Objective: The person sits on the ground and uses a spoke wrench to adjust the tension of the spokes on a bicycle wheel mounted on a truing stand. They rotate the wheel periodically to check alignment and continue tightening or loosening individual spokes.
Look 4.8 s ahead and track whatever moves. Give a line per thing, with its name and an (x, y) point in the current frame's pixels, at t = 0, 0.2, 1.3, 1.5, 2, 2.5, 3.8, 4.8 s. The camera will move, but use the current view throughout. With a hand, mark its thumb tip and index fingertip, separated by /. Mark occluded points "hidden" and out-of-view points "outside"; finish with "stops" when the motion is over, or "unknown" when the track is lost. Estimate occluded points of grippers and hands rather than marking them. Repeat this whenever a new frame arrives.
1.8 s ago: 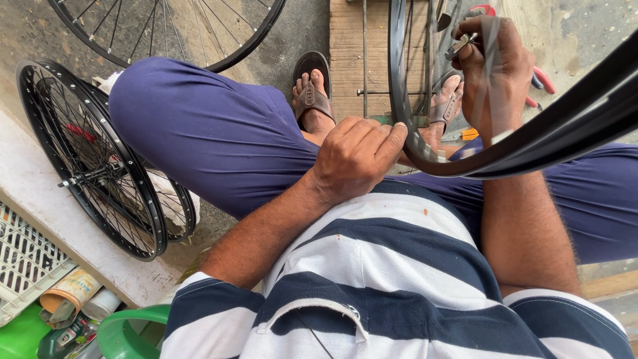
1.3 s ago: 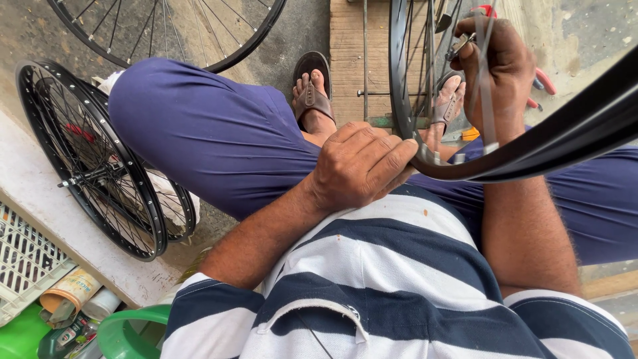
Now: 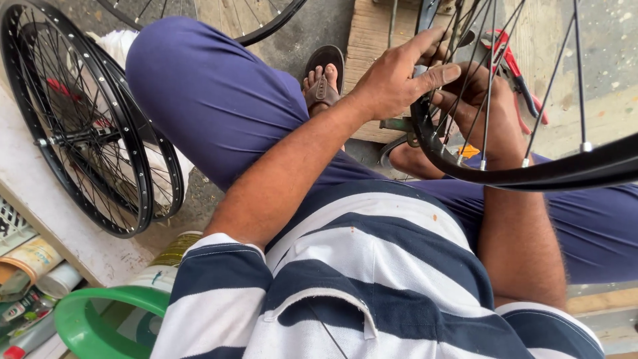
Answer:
black spoked bicycle wheel: (528, 75) (523, 74) (561, 76) (573, 77) (543, 87) (539, 85) outside outside
left hand: (453, 75)/(442, 28) (452, 76)/(443, 31) (491, 119)/(488, 85) (523, 210)/(516, 164) (415, 160)/(418, 135) (415, 157)/(419, 136) (379, 97)/(380, 83) (376, 81)/(378, 77)
right hand: (435, 96)/(439, 76) (431, 96)/(440, 77) (439, 101)/(448, 89) (466, 79)/(477, 67) (469, 80)/(479, 69) (481, 76)/(491, 62) (449, 103)/(442, 102) (451, 107)/(444, 105)

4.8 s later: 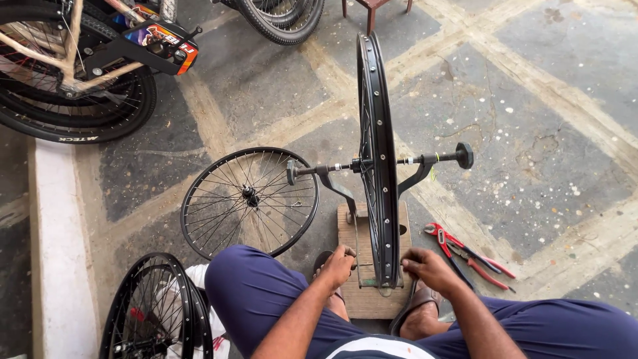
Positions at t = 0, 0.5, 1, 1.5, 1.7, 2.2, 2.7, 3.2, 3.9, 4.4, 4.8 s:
black spoked bicycle wheel: (377, 164) (377, 164) (375, 189) (352, 201) (353, 203) (379, 189) (387, 161) (393, 165) (408, 170) stops
black truing stand knob: (465, 156) (465, 156) (465, 156) (465, 156) (465, 156) (465, 156) (465, 156) (473, 157) (484, 159) (482, 152) (480, 154)
left hand: (351, 258)/(353, 256) (349, 231)/(339, 227) (372, 174)/(367, 161) (347, 234)/(348, 230) (343, 232)/(346, 228) (365, 233)/(357, 204) (426, 242)/(389, 201) (430, 245)/(405, 214) (324, 164)/(320, 161) stops
right hand: (404, 262)/(401, 263) (395, 276)/(397, 232) (387, 271)/(390, 230) (386, 274)/(386, 234) (380, 275)/(386, 237) (389, 279)/(386, 240) (401, 270)/(391, 245) (437, 133)/(451, 119) (464, 143)/(469, 143) (455, 142)/(469, 136) (454, 147)/(470, 136)

